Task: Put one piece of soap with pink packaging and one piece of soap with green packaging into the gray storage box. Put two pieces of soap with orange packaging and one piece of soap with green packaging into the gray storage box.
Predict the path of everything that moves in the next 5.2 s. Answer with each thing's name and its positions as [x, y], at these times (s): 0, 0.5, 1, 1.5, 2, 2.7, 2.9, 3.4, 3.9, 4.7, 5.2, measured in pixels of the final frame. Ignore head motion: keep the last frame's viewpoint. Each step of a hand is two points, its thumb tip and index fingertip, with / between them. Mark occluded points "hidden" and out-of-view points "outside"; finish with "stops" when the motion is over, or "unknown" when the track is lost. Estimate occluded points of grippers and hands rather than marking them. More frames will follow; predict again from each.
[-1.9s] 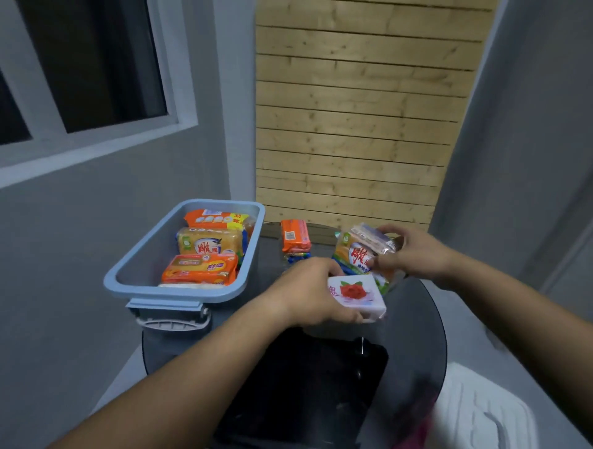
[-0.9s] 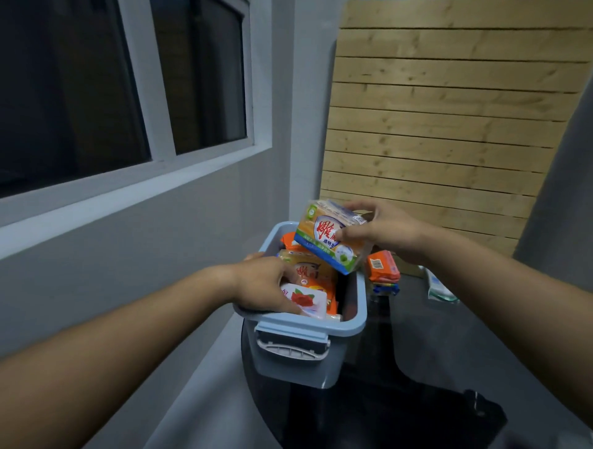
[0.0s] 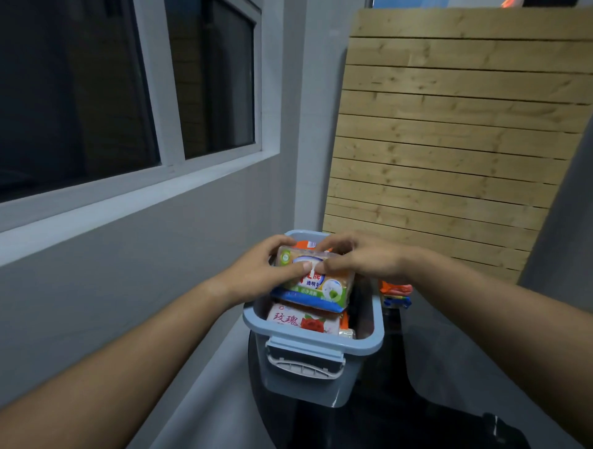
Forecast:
orange wrapped soap with barcode: [397, 289] [397, 289] [397, 289] [397, 289] [403, 270] [408, 275] [414, 282] [436, 235] [309, 239] [321, 254] [321, 258]
white and green wrapped soap: [455, 300] [455, 300] [455, 300] [455, 300] [458, 296] [441, 293] [452, 298] [484, 252] [369, 232] [343, 227] [325, 234]
left hand: [310, 265]/[302, 244] [310, 264]/[300, 264] [323, 257]/[309, 259] [457, 250]/[422, 247] [419, 272]/[381, 274] [419, 279]/[390, 278] [421, 287]/[404, 285] [432, 239]/[422, 235] [302, 235]/[296, 227] [302, 245]/[309, 246] [305, 232]/[303, 223]
right hand: [316, 269]/[312, 259] [315, 264]/[310, 269] [338, 250]/[339, 254] [487, 274]/[487, 282] [471, 287]/[476, 300] [436, 297]/[449, 293] [446, 297]/[464, 294] [481, 251]/[484, 247] [369, 228]/[374, 224] [349, 221]/[347, 221] [336, 222]/[328, 228]

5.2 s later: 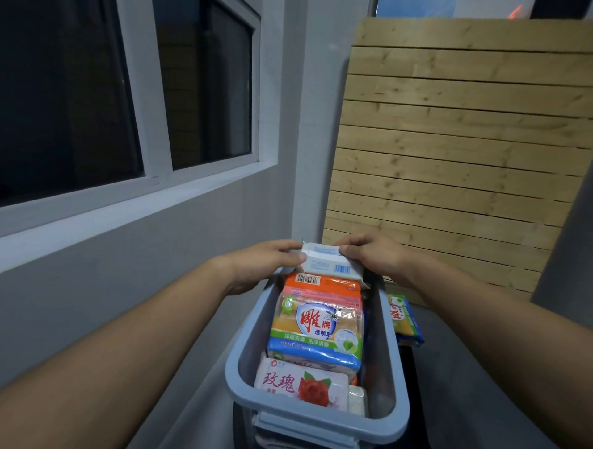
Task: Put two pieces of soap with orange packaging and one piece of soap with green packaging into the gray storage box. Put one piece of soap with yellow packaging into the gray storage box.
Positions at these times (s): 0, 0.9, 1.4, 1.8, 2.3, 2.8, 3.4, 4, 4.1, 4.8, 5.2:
yellow wrapped soap: [403, 318] [403, 318] [403, 318] [403, 318] [401, 312] [433, 353] [503, 341] [316, 361] stops
left hand: [305, 259]/[302, 246] [316, 252]/[316, 266] [370, 243]/[361, 243] unknown
right hand: [341, 246]/[332, 253] [336, 254]/[332, 259] [411, 289]/[419, 303] [419, 302]/[425, 315] [439, 309]/[433, 326] [466, 335]/[454, 353] [504, 318]/[496, 324] [306, 340]/[307, 329] [305, 333]/[304, 333] [315, 328]/[304, 330] [324, 331]/[333, 342]

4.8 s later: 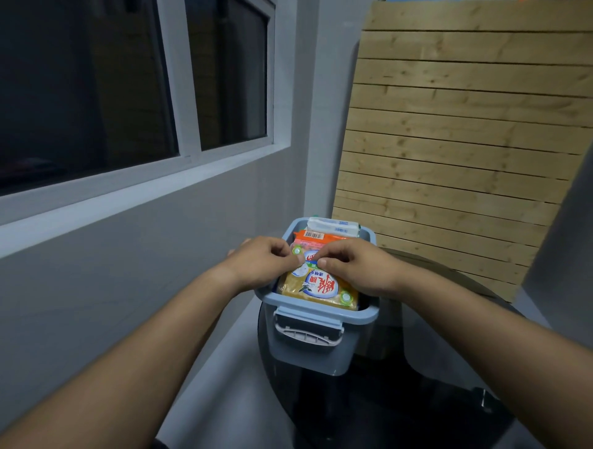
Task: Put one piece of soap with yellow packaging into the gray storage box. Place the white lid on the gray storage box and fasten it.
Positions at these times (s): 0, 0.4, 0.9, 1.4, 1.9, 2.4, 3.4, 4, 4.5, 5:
yellow wrapped soap: [319, 284] [319, 285] [322, 287] [322, 287] [321, 283] [321, 283] [332, 291] stops
left hand: [309, 253]/[297, 264] [306, 251]/[293, 263] [307, 260]/[294, 267] [310, 254]/[296, 265] [307, 250]/[299, 267] [308, 255]/[298, 266] [430, 246]/[418, 251] outside outside outside
right hand: [317, 258]/[309, 262] [323, 260]/[330, 271] [333, 260]/[334, 273] [332, 262]/[328, 269] [333, 253]/[327, 263] [336, 253]/[332, 265] [460, 264]/[449, 270] outside outside outside

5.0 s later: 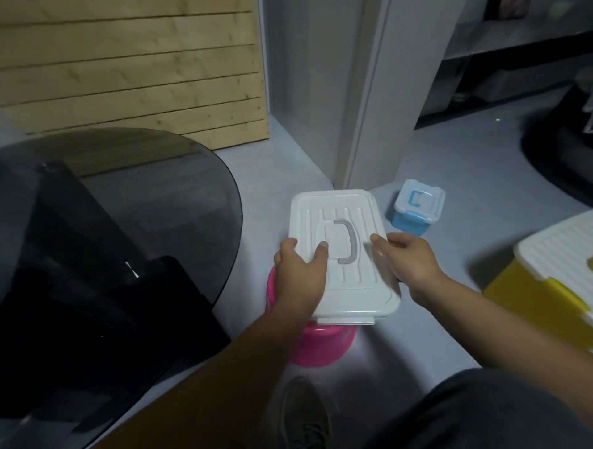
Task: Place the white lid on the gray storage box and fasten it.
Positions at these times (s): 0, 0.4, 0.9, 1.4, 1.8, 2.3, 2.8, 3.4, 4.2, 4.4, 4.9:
white lid with gray handle: [339, 253] [290, 111] outside outside outside outside outside outside outside outside outside
left hand: [322, 241]/[296, 238] [242, 84]/[200, 88] unknown
right hand: [373, 235]/[375, 246] [345, 59]/[356, 92] outside outside outside outside outside outside outside outside outside/[23, 150]

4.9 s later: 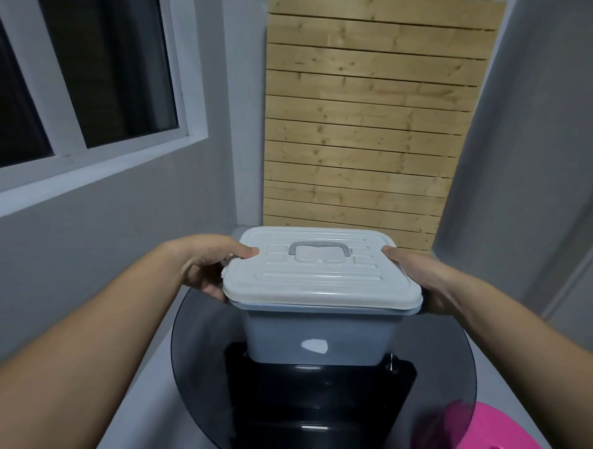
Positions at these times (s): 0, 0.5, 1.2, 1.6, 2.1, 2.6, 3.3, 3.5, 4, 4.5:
white lid with gray handle: [321, 263] [321, 265] [320, 263] [321, 262] [322, 264] [324, 265] [322, 267] [323, 267] [325, 266] [327, 274]
blue-gray storage box: [320, 331] [322, 331] [319, 333] [318, 331] [319, 332] [319, 334] [320, 337] [321, 336] [322, 335] [322, 356]
left hand: [259, 262]/[252, 276] [259, 259]/[250, 271] [262, 251]/[239, 272] [263, 251]/[239, 274] [264, 261]/[239, 271] [264, 258]/[242, 272] [261, 259]/[231, 274] unknown
right hand: [381, 249]/[377, 272] [384, 247]/[399, 269] [384, 247]/[396, 270] [382, 249]/[393, 267] [390, 251]/[403, 272] [393, 254]/[407, 273] [397, 262]/[396, 268] unknown

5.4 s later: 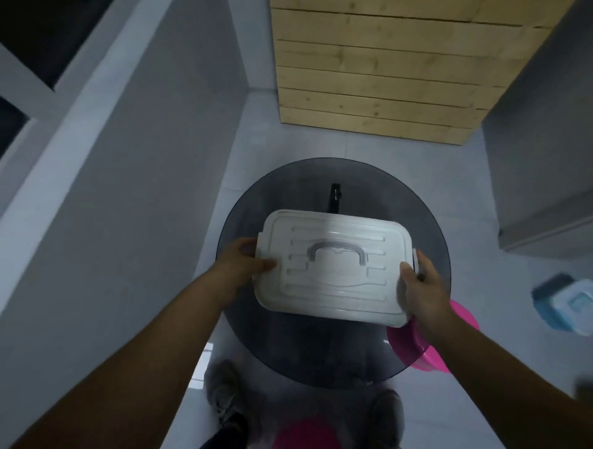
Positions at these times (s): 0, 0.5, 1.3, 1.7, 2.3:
left hand: [277, 268]/[266, 244] [273, 263]/[264, 242] [278, 265]/[264, 261] stops

